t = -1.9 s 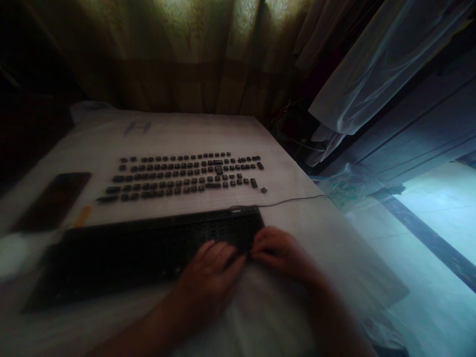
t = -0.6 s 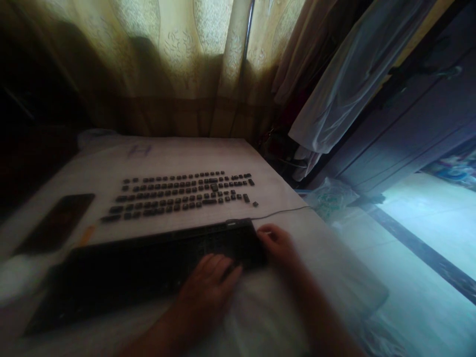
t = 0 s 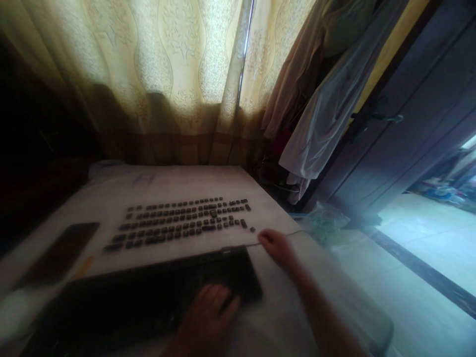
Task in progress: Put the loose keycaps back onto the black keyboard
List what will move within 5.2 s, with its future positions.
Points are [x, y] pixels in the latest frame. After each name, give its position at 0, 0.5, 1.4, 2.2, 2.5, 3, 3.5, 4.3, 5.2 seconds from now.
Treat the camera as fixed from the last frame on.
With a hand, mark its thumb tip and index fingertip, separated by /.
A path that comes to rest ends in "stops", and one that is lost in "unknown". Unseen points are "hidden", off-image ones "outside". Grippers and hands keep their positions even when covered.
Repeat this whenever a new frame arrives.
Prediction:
small square black keycap: [252, 229] [253, 229] [257, 231] [253, 276] [250, 285] [250, 286] hidden hidden hidden
left hand: [229, 316]/[239, 302] [226, 316]/[238, 301] [227, 317]/[240, 303] [229, 317]/[240, 303] [227, 316]/[239, 303] [242, 313]/[249, 301] [245, 312]/[253, 296] stops
right hand: [259, 237]/[256, 240] [254, 232]/[254, 226] [255, 234]/[252, 230] [254, 284]/[249, 278] [254, 295]/[248, 287] [253, 296]/[247, 290] [251, 295]/[247, 290] [254, 291]/[250, 290] [252, 290]/[249, 293]

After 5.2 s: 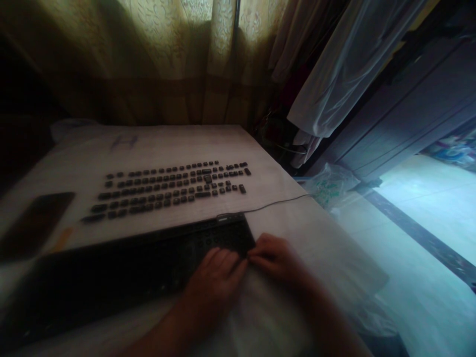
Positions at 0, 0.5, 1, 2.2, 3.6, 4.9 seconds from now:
left hand: [240, 276]/[248, 263] [238, 277]/[247, 263] [237, 278]/[248, 264] [236, 277]/[244, 267] [227, 275]/[230, 274] unknown
right hand: [249, 256]/[246, 259] [252, 251]/[250, 256] [253, 244]/[254, 250] [253, 258]/[245, 256] [250, 259]/[247, 256] [255, 248]/[251, 245]

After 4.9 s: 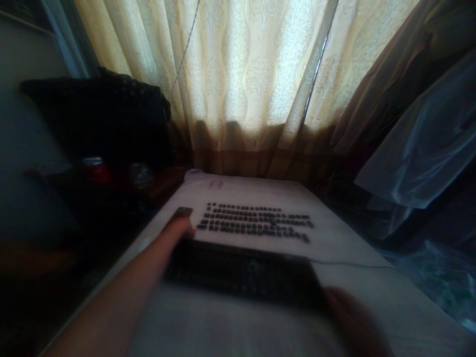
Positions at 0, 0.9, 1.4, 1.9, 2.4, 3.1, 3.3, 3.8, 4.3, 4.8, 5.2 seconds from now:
black wire keycap puller: hidden hidden [262, 246] [321, 270] [348, 277] [338, 282] [336, 279] [334, 285] [338, 290] [353, 283] [344, 278]
right hand: [325, 293]/[319, 294] [323, 292]/[319, 294] [325, 289]/[320, 270] [331, 275]/[326, 265] [345, 270]/[339, 276] [324, 284]/[318, 287] [326, 281]/[320, 284] [323, 288]/[317, 288] [324, 289]/[319, 292] [346, 280]/[336, 281] [339, 276]/[331, 279]

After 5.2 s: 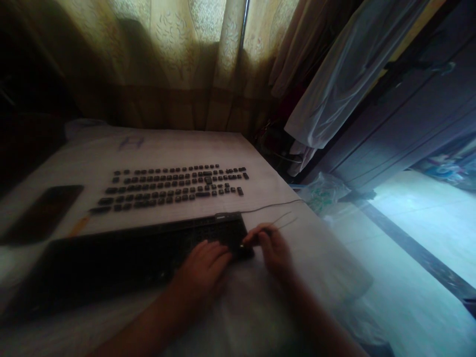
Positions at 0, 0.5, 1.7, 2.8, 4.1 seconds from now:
small square black keycap: hidden [225, 249] [133, 249] outside [194, 258]
black wire keycap puller: [264, 232] [249, 233] [207, 212] hidden [63, 235]
left hand: [223, 272]/[232, 256] [228, 253]/[230, 246] [131, 257]/[133, 248] outside/[8, 243] [193, 265]/[192, 258]
right hand: [260, 232]/[253, 236] [244, 234]/[235, 237] [208, 218]/[197, 210] [36, 239]/[49, 235] [198, 255]/[190, 255]

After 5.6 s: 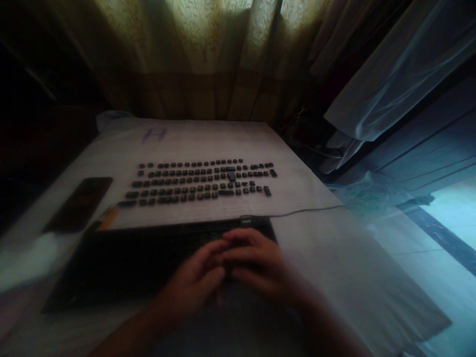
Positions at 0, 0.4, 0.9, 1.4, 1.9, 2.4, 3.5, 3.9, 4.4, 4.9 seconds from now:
small square black keycap: [225, 268] [227, 272] [227, 271] [275, 249] [276, 265] stops
left hand: [228, 270]/[231, 248] [226, 273]/[226, 242] [225, 272]/[227, 242] [224, 286]/[236, 277] [222, 280]/[234, 272] stops
right hand: [232, 271]/[221, 260] [229, 275]/[220, 264] [230, 275]/[223, 265] [273, 253]/[271, 247] [276, 270]/[272, 261] [278, 271]/[271, 265] stops

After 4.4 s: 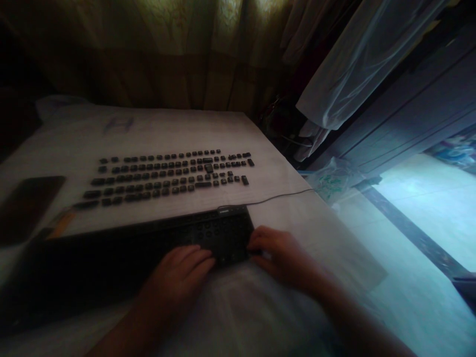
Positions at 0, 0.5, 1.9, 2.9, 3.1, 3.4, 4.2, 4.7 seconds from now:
right hand: [256, 257]/[248, 256] [256, 256]/[247, 254] [254, 256]/[246, 256] [254, 229]/[252, 234] [254, 207]/[253, 211] [253, 179]/[252, 181] [251, 183]/[252, 182] [244, 185]/[249, 182]

